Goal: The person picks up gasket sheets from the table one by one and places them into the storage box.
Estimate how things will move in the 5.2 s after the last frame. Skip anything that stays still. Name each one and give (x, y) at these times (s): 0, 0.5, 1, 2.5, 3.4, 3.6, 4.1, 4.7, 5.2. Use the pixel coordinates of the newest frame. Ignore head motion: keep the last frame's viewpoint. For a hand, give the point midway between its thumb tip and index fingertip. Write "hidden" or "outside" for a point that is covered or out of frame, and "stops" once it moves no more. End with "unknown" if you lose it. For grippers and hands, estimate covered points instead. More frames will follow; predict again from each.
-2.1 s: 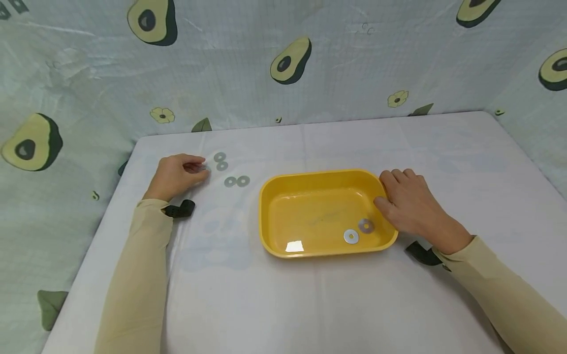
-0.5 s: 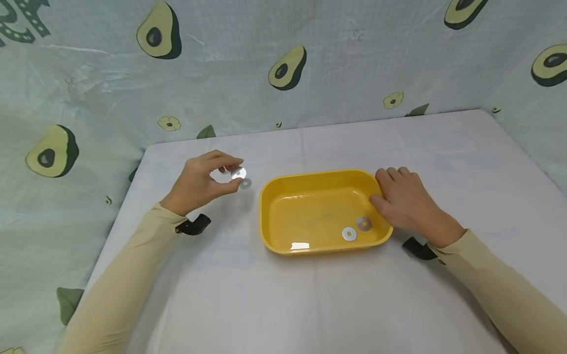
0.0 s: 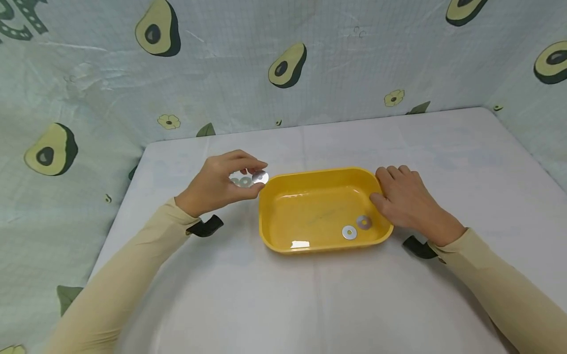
silver metal washer: (260, 178) (284, 197) (301, 214) (346, 205) hidden hidden hidden (358, 207) (358, 207)
left hand: (260, 179) (283, 197) (300, 215) (348, 205) (345, 209) (348, 209) (356, 209) (348, 182) (308, 143)

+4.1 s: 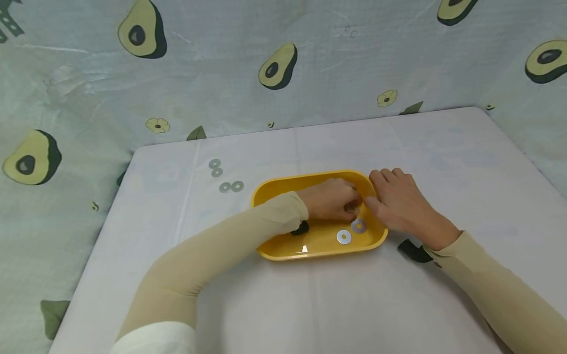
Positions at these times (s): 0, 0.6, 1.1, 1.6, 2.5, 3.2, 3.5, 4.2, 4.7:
left hand: (350, 212) (341, 185) (299, 147) (238, 132) (219, 173) (224, 183) (225, 185) stops

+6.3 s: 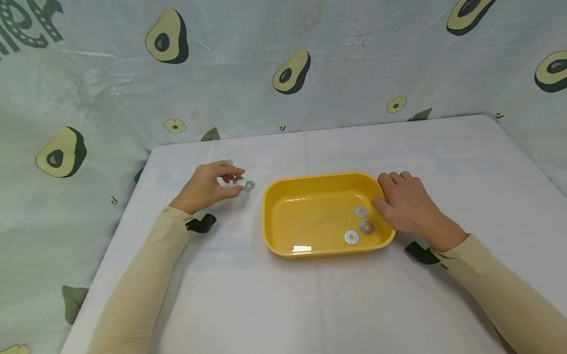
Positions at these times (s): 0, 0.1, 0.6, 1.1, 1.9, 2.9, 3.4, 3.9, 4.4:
silver metal washer: (238, 180) (242, 180) (266, 177) (305, 185) (342, 204) (348, 216) (350, 220) stops
left hand: (240, 182) (242, 180) (267, 177) (305, 187) (344, 206) (349, 219) (347, 223) (354, 218) (327, 180)

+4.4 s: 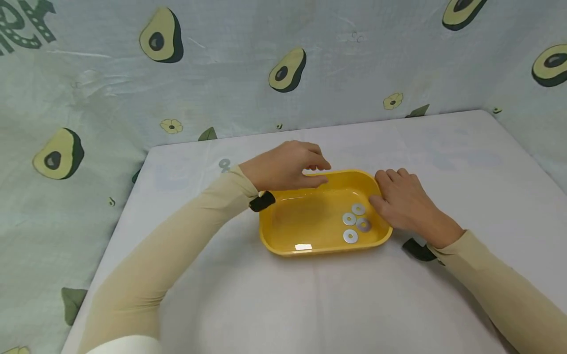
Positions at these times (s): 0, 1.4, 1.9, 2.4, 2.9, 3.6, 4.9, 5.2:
left hand: (323, 179) (246, 176) (245, 183) (245, 183) (246, 182) (245, 185) (248, 180) (249, 175)

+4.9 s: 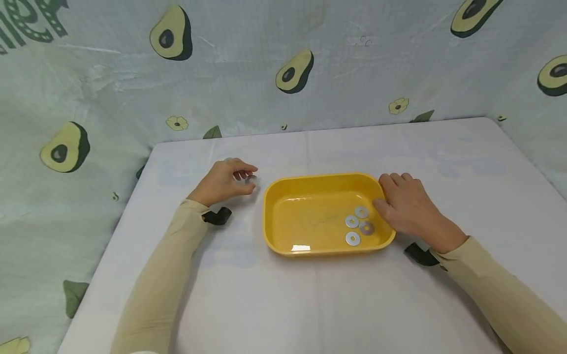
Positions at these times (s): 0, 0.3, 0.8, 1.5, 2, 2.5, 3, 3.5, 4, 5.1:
silver metal washer: (251, 177) (252, 173) (272, 179) (309, 196) (326, 212) (339, 217) (344, 224) (342, 224) (338, 228) (337, 228)
left hand: (253, 179) (254, 175) (273, 180) (309, 197) (326, 213) (339, 219) (346, 226) (345, 225) (340, 228) (340, 221)

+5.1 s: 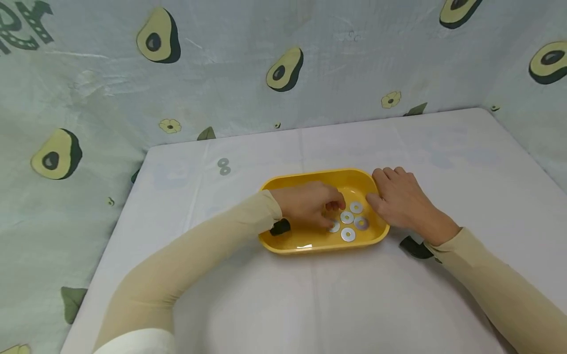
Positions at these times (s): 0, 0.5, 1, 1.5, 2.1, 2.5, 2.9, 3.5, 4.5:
left hand: (334, 218) (307, 173) (249, 145) (229, 160) (226, 167) (226, 169) stops

